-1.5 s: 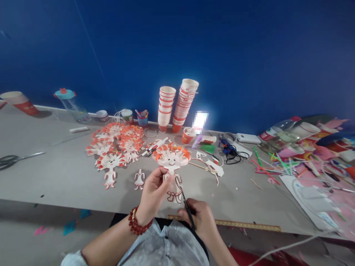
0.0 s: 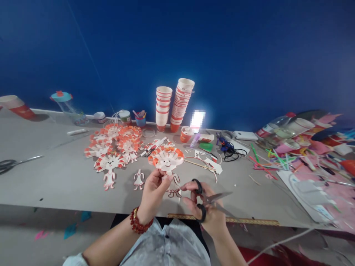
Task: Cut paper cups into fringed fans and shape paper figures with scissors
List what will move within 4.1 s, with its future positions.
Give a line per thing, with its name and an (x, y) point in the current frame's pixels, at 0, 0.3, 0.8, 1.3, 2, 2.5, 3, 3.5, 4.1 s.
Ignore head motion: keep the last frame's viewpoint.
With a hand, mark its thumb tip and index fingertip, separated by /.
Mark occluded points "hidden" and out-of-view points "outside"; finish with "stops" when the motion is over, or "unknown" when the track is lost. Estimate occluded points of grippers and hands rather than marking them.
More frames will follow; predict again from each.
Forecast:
black-handled scissors: (205, 199) (191, 195) (193, 193) (195, 190) (196, 185) (189, 193) (198, 176) (191, 180) (180, 202)
paper figure with orange fringed head: (168, 168) (167, 169) (168, 170) (167, 172) (166, 172) (166, 173) (160, 168) (161, 168) (167, 171)
left hand: (171, 175)/(168, 176) (172, 177)/(169, 178) (172, 177)/(170, 178) (173, 178)/(173, 176) (171, 180)/(171, 180) (170, 179)/(168, 176) (165, 172)/(162, 169) (167, 172)/(164, 172) (172, 176)/(167, 176)
right hand: (186, 197)/(188, 191) (180, 186)/(182, 184) (181, 186)/(181, 183) (181, 183)/(183, 183) (179, 184)/(183, 183) (181, 188)/(183, 186) (189, 177)/(193, 176) (179, 184)/(179, 184) (167, 205)/(169, 196)

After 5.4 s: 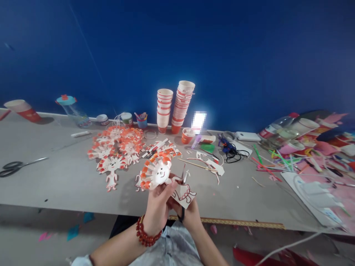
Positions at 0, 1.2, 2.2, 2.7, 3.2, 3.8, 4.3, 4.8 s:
black-handled scissors: (183, 184) (185, 180) (202, 189) (206, 183) (208, 174) (196, 161) (182, 186) (183, 186)
paper figure with orange fringed head: (166, 177) (167, 178) (165, 175) (164, 181) (166, 185) (169, 184) (172, 195) (174, 197)
right hand: (167, 201)/(169, 191) (171, 193)/(170, 190) (186, 191)/(188, 192) (191, 183)/(193, 185) (193, 179)/(194, 178) (184, 167)/(182, 171) (172, 206)/(177, 206) (172, 207)/(178, 208)

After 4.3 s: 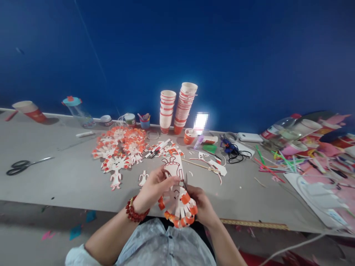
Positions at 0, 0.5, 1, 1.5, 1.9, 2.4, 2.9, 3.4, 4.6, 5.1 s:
left hand: (179, 176)/(176, 177) (180, 177)/(177, 181) (180, 178)/(179, 182) (181, 178)/(179, 182) (181, 178)/(180, 181) (181, 178)/(179, 182) (180, 177)/(179, 183) (181, 177)/(179, 184) (181, 177)/(179, 184) (182, 178)/(182, 182)
right hand: (177, 204)/(181, 204) (177, 204)/(182, 206) (179, 204)/(181, 205) (180, 204)/(182, 203) (179, 203)/(180, 203) (180, 203)/(180, 203) (180, 202)/(179, 202) (180, 203)/(181, 205) (183, 198)/(181, 203) (180, 197)/(179, 204)

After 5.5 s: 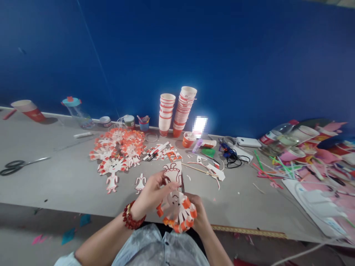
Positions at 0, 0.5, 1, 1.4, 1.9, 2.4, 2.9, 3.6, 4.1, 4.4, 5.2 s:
black-handled scissors: (183, 187) (189, 206) stops
paper figure with orange fringed head: (175, 198) (164, 193) (161, 198) (161, 198) (159, 193) (158, 191) (158, 192) (160, 194) (160, 193) (160, 193) (158, 191)
left hand: (178, 182)/(176, 185) (170, 183)/(169, 184) (169, 187)/(167, 189) (171, 187)/(168, 190) (172, 185)/(165, 183) (172, 184)/(167, 180) (173, 185)/(168, 180) (173, 185)/(169, 180) (173, 185)/(169, 180) (173, 185)/(169, 181) (174, 186)/(173, 181)
right hand: (174, 199)/(177, 210) (182, 216)/(190, 224) (181, 218)/(193, 226) (182, 217)/(195, 225) (183, 214)/(196, 223) stops

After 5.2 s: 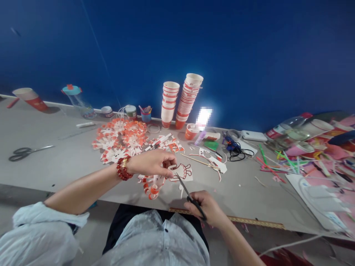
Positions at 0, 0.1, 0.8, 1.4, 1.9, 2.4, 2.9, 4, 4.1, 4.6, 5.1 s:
black-handled scissors: (189, 196) (189, 196) (185, 195) (183, 202) (189, 205) (189, 205) (185, 201) (184, 200) stops
paper figure with orange fringed head: (160, 180) (160, 180) (169, 165) (168, 160) (165, 158) (166, 159) (170, 161) (171, 160) (172, 160) (174, 160) (177, 162)
left hand: (175, 177)/(174, 171) (176, 176)/(176, 170) (174, 173)/(179, 180) (171, 170)/(172, 181) (169, 170)/(170, 182) (169, 170)/(169, 183) (172, 174)/(172, 187) (173, 174)/(172, 187) (173, 174)/(171, 187) (174, 172)/(170, 187) (173, 173)/(172, 183)
right hand: (181, 203)/(196, 212) (181, 202)/(196, 212) (176, 198)/(184, 209) (180, 207)/(179, 219) (189, 213)/(191, 228) (188, 213)/(193, 228) (184, 208)/(188, 226) (181, 208)/(186, 221) (181, 207)/(186, 221) (180, 207)/(186, 219) (179, 208)/(184, 219)

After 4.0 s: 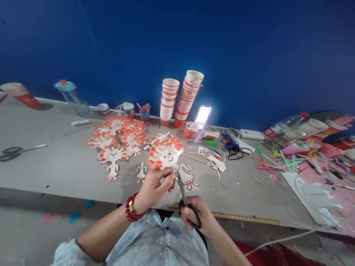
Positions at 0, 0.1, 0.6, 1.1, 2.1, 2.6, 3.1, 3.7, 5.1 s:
paper figure with orange fringed head: (171, 160) (172, 160) (175, 160) (178, 162) (176, 163) (176, 163) (176, 163) (177, 164) (177, 172)
left hand: (173, 174)/(172, 188) (173, 174)/(172, 187) (175, 173)/(171, 187) (173, 173)/(173, 184) (173, 172)/(171, 184) (171, 173)/(170, 185) (171, 174)/(170, 184) (172, 175)/(172, 186) (178, 185)/(184, 189)
right hand: (182, 208)/(187, 221) (182, 208)/(187, 221) (181, 208)/(187, 219) (179, 209)/(184, 219) (180, 216)/(188, 232) (181, 216)/(188, 229) (180, 215)/(185, 227) (178, 214)/(186, 227) (181, 208)/(183, 213)

